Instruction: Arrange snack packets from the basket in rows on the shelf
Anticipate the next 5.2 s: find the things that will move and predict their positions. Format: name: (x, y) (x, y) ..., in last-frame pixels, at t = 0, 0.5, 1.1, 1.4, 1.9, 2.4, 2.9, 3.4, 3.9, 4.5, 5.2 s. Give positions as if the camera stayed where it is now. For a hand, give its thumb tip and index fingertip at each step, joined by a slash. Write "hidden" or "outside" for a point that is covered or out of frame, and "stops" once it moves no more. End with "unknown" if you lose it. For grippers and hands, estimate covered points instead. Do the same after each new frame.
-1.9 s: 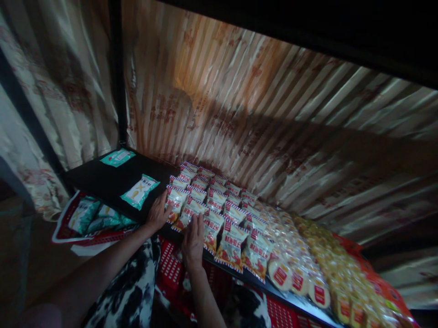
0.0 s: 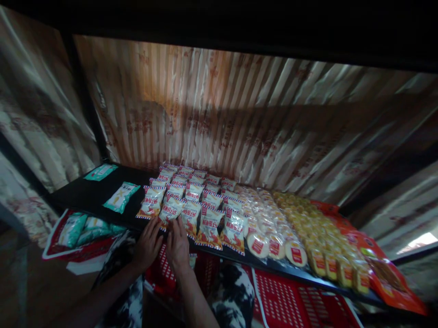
left hand: (160, 236)/(163, 222) (161, 232)/(164, 219) (164, 231)/(165, 219) (164, 230)/(166, 217) (165, 231)/(169, 220) (168, 234)/(173, 222) (179, 234)/(183, 224) (179, 234)/(185, 224) stops
right hand: (173, 234)/(173, 219) (170, 231)/(171, 216) (171, 230)/(171, 216) (169, 225)/(170, 213) (180, 229)/(177, 218) (190, 235)/(188, 223) (189, 230)/(188, 220) (189, 230)/(190, 216) (187, 231)/(187, 218) (189, 226)/(189, 214) (202, 232)/(200, 219)

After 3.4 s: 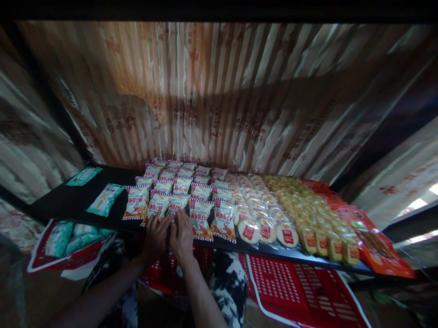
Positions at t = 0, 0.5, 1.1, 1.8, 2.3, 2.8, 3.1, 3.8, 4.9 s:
white and orange snack packet with striped edges: (201, 220) (201, 220) (201, 220) (200, 220) (199, 218) (199, 216) (199, 212) (199, 210) (204, 210)
left hand: (167, 231)/(173, 220) (167, 231)/(173, 220) (170, 229)/(175, 216) (170, 228)/(174, 217) (176, 236)/(181, 224) (188, 240)/(192, 224) (189, 238)/(193, 223) (192, 237)/(198, 224) (192, 239)/(198, 224)
right hand: (176, 225)/(176, 211) (174, 226)/(173, 213) (176, 221)/(176, 209) (189, 225)/(186, 213) (202, 231)/(202, 219) (201, 231)/(201, 218) (202, 228)/(201, 216) (201, 226)/(201, 213) (195, 235)/(195, 221)

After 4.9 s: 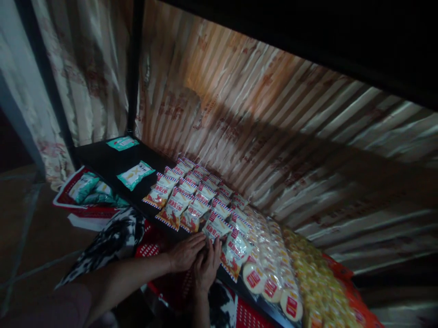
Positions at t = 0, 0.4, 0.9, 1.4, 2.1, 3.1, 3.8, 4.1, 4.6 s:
white and orange snack packet with striped edges: (175, 208) (175, 208) (175, 206) (176, 204) (177, 202) (179, 199) (179, 203) stops
left hand: (199, 256)/(210, 245) (180, 246)/(191, 236) (160, 223)/(169, 212) (163, 220)/(171, 210) (164, 217)/(173, 205) (165, 215)/(174, 202) (166, 218)/(176, 205) stops
right hand: (203, 254)/(209, 240) (193, 246)/(198, 230) (177, 225)/(180, 213) (172, 221)/(175, 209) (172, 216)/(177, 205) (176, 214)/(179, 201) (186, 222)/(191, 209) (187, 223)/(191, 210) (189, 225)/(191, 212)

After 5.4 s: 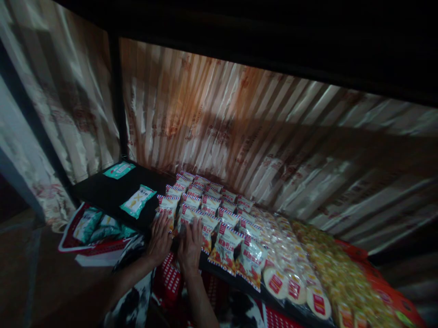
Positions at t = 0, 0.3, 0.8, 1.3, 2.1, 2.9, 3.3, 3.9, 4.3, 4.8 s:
left hand: (170, 234)/(172, 218) (165, 225)/(162, 209) (160, 215)/(157, 203) (163, 203)/(160, 197) (165, 202)/(165, 199) (167, 208)/(167, 204) (168, 210)/(167, 207) (167, 210)/(166, 206) (164, 195)/(167, 194) (162, 193)/(168, 191)
right hand: (187, 238)/(185, 223) (178, 232)/(177, 218) (167, 223)/(168, 211) (165, 219)/(168, 207) (167, 220)/(169, 205) (181, 230)/(183, 217) stops

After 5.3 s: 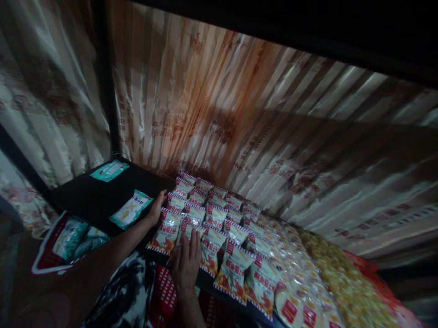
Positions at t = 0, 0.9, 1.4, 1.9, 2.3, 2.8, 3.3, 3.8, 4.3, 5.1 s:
left hand: (161, 191)/(166, 191) (161, 189)/(167, 190) (161, 187)/(167, 188) (176, 236)/(183, 231) (175, 282)/(187, 274) (175, 282)/(190, 271) (180, 278)/(195, 263) (179, 274)/(194, 260) (181, 271)/(195, 258) (188, 276)/(202, 264)
right hand: (180, 248)/(183, 234) (181, 248)/(183, 234) (181, 248)/(183, 235) (184, 258)/(189, 242) (192, 274)/(197, 257) (197, 277)/(201, 259) (199, 278)/(203, 260) (201, 273)/(203, 257) (204, 275)/(208, 257) (224, 288)/(227, 271)

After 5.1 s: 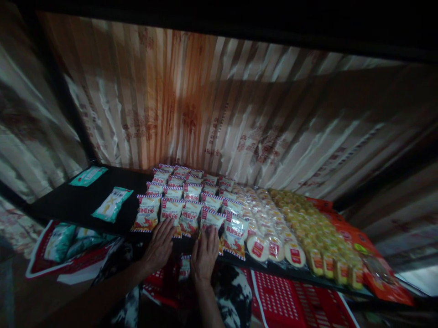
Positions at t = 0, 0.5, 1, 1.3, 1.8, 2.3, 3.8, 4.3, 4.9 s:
white and orange snack packet with striped edges: (190, 219) (190, 219) (193, 217) (195, 218) (204, 215) (232, 214) stops
left hand: (169, 241)/(178, 228) (179, 244)/(189, 231) (197, 234)/(204, 221) (203, 234)/(209, 220) (206, 226)/(212, 215) (216, 202)/(216, 194) (217, 198)/(213, 197) (216, 196)/(211, 197) (220, 197)/(214, 194)
right hand: (198, 241)/(201, 229) (204, 239)/(207, 227) (208, 239)/(214, 226) stops

